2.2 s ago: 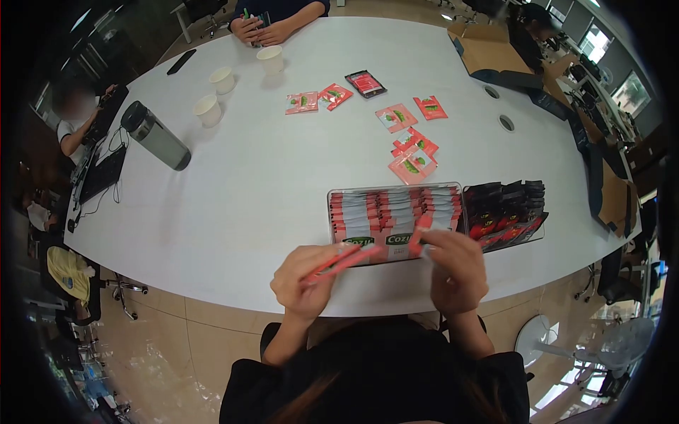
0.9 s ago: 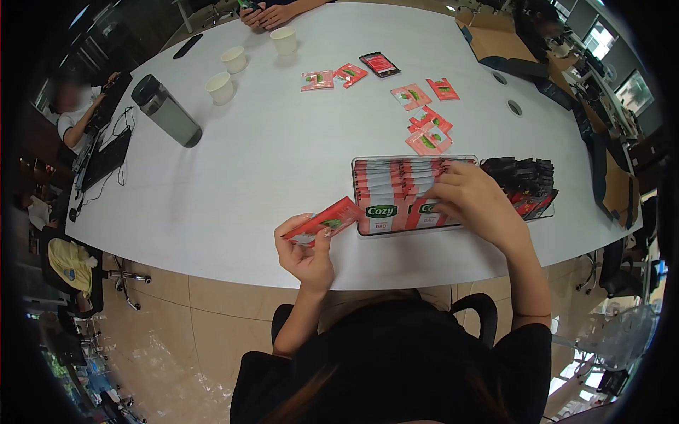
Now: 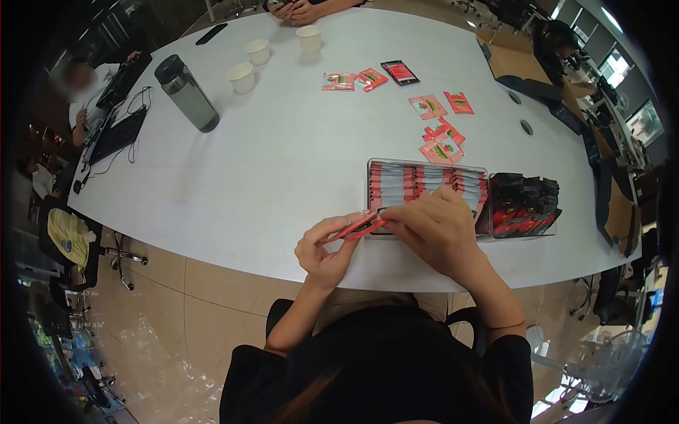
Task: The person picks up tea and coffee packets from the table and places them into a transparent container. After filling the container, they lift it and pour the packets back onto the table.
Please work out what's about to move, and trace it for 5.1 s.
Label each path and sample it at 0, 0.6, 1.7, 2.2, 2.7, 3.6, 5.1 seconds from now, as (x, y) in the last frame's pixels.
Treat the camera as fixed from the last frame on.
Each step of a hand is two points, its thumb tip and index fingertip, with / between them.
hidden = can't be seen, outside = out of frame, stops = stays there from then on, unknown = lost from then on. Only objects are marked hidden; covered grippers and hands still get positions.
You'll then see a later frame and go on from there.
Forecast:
red Cozy tea packet: (361, 224) (484, 166) (495, 213) (467, 217) hidden hidden hidden
red Cozy tea packet: (361, 230) (326, 199) (401, 219) (395, 217) hidden hidden hidden
black and red coffee packet: (400, 72) (400, 72) (400, 72) (400, 72) (400, 72) (406, 71) (570, 225)
left hand: (359, 228)/(339, 221) (322, 214)/(327, 202) (399, 225)/(432, 200) (389, 222)/(429, 163) (384, 224)/(420, 159) (399, 83)/(404, 73) (432, 255)/(455, 234)
right hand: (387, 225)/(390, 212) (492, 185)/(487, 188) (506, 210)/(504, 195) (467, 217)/(452, 188) (467, 215)/(449, 153) (433, 270)/(437, 257) (566, 224)/(572, 219)

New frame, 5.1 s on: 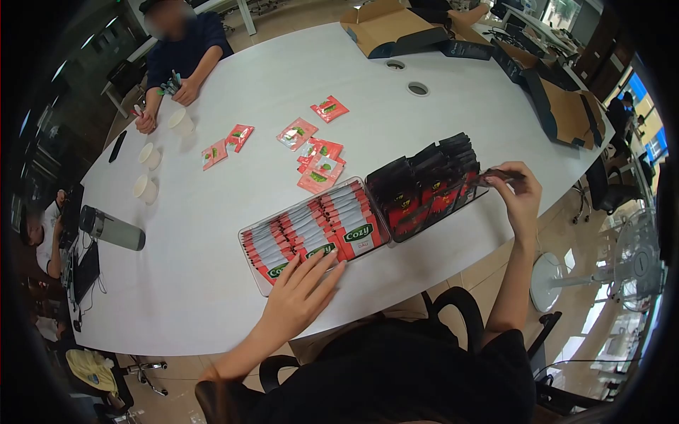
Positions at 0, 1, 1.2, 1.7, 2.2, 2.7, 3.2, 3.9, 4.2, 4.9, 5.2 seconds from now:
black and red coffee packet: (494, 177) (451, 153) (451, 153) hidden hidden hidden hidden hidden hidden hidden hidden
left hand: (332, 291)/(341, 264) (340, 284)/(340, 264) (340, 284)/(340, 264) (340, 287)/(339, 267) (297, 389)/(291, 357) unknown
right hand: (490, 178)/(495, 168) (474, 191)/(438, 127) (474, 195)/(437, 130) (474, 173)/(463, 129) outside unknown

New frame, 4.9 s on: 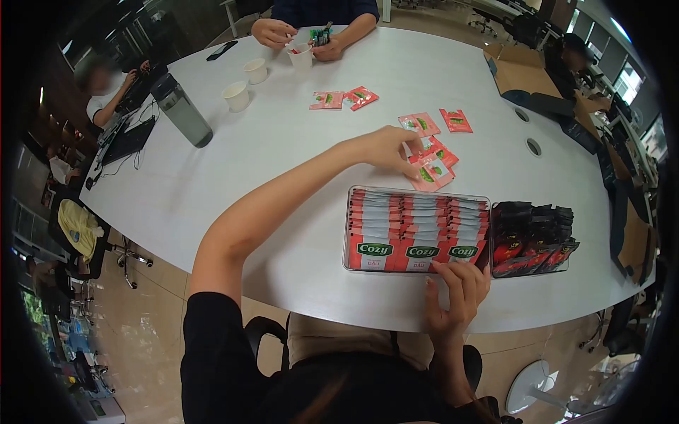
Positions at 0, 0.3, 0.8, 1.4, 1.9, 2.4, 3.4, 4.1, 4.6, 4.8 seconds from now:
pink Cozy peach tea packet: (431, 175) (436, 170) (421, 118) (331, 93) (324, 94) hidden hidden hidden (312, 253) (305, 249)
pink Cozy peach tea packet: (419, 124) (419, 124) (422, 133) (330, 105) (325, 110) (323, 143) (319, 264) (328, 279) (433, 250) (420, 257)
pink Cozy peach tea packet: (327, 100) (327, 100) (327, 100) (332, 103) (336, 106) (348, 279) (378, 256) (372, 257) stops
left hand: (414, 177)/(418, 153) (431, 181)/(433, 148) (415, 128)/(409, 119) (329, 103)/(321, 99) (321, 105)/(316, 95) (324, 307)/(320, 309) (313, 273)/(305, 266) (317, 286)/(315, 280) (311, 261)/(289, 228) (311, 260)/(286, 223)
right hand: (430, 281)/(437, 266) (429, 282)/(435, 266) (428, 280)/(433, 266) (428, 280)/(433, 266) (428, 278)/(433, 264) (382, 291)/(395, 257) (381, 256)/(377, 230) (325, 291)/(327, 229) (433, 256)/(445, 229) (421, 256)/(431, 242)

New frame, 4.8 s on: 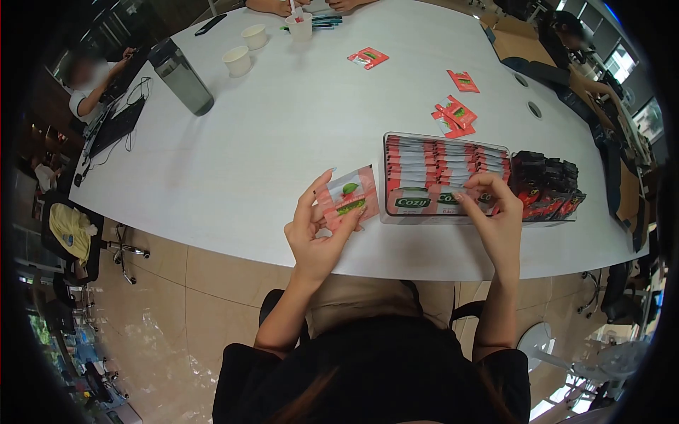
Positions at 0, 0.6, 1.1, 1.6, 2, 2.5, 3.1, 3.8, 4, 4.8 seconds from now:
pink Cozy peach tea packet: (348, 197) (338, 189) (392, 259) (506, 203) (497, 197) hidden hidden hidden hidden hidden
bunch of red Cozy tea packets: (454, 117) (454, 117) (454, 117) (454, 117) (454, 117) (454, 117) (454, 117) (465, 112) (469, 77) (468, 73)
left hand: (354, 209)/(327, 170) (317, 195)/(322, 186) (382, 231)/(375, 205) (387, 385)/outside outside (425, 213)/(418, 169) (373, 133)/(381, 113) (451, 122)/(463, 108) (461, 87)/(472, 82) (455, 80)/(461, 71)
right hand: (461, 199)/(469, 185) (466, 203)/(480, 194) (410, 258)/(414, 241) (524, 211)/(527, 196) (502, 204)/(507, 180) (442, 222)/(442, 200) (430, 225)/(437, 210) (432, 230)/(440, 211) stops

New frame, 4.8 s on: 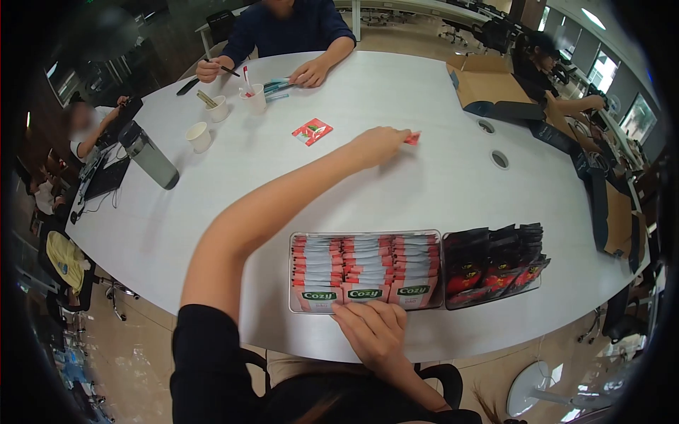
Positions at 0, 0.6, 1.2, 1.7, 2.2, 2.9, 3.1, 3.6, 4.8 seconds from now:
red Cozy tea packet: (412, 139) (292, 299) (377, 279) (314, 295) (310, 297) (312, 300) (312, 301) (312, 301) hidden
bunch of red Cozy tea packets: (408, 137) (262, 296) (252, 293) (248, 289) (253, 294) (252, 299) (256, 297) (274, 292) (399, 294)
red Cozy tea packet: hidden hidden hidden hidden hidden (270, 304) (331, 287) (352, 299) (353, 301)
left hand: (393, 148)/(402, 136) (272, 310)/(275, 302) (243, 300)/(249, 292) (237, 300)/(241, 290) (244, 298)/(242, 283) (259, 311)/(248, 289) (264, 310)/(249, 290) (275, 310)/(247, 285) (301, 318)/(293, 305)
right hand: (342, 323)/(340, 309) (292, 325)/(317, 289) (380, 296)/(398, 289) (333, 296)/(334, 282) (325, 302)/(329, 291) (286, 314)/(291, 307) (359, 298)/(369, 287) (357, 297)/(355, 290) (414, 301)/(406, 282)

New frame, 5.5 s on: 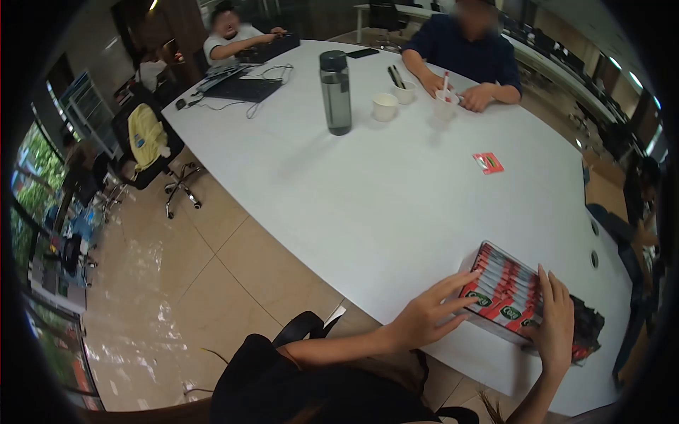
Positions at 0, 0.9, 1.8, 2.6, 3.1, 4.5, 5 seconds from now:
red Cozy tea packet: (488, 163) (488, 163) (488, 163) (488, 163) (499, 165) (520, 303) (519, 305)
left hand: (462, 317)/(478, 297) (464, 317)/(473, 303) (471, 318)/(481, 296) (471, 226)/(480, 210) (489, 171)/(489, 163) (509, 299)/(553, 276) (503, 307)/(545, 268)
right hand: (526, 332)/(545, 270) (528, 321)/(533, 295) (480, 330)/(494, 309) (486, 325)/(494, 313) (502, 325)/(503, 309) (504, 321)/(525, 314) (515, 317)/(536, 311)

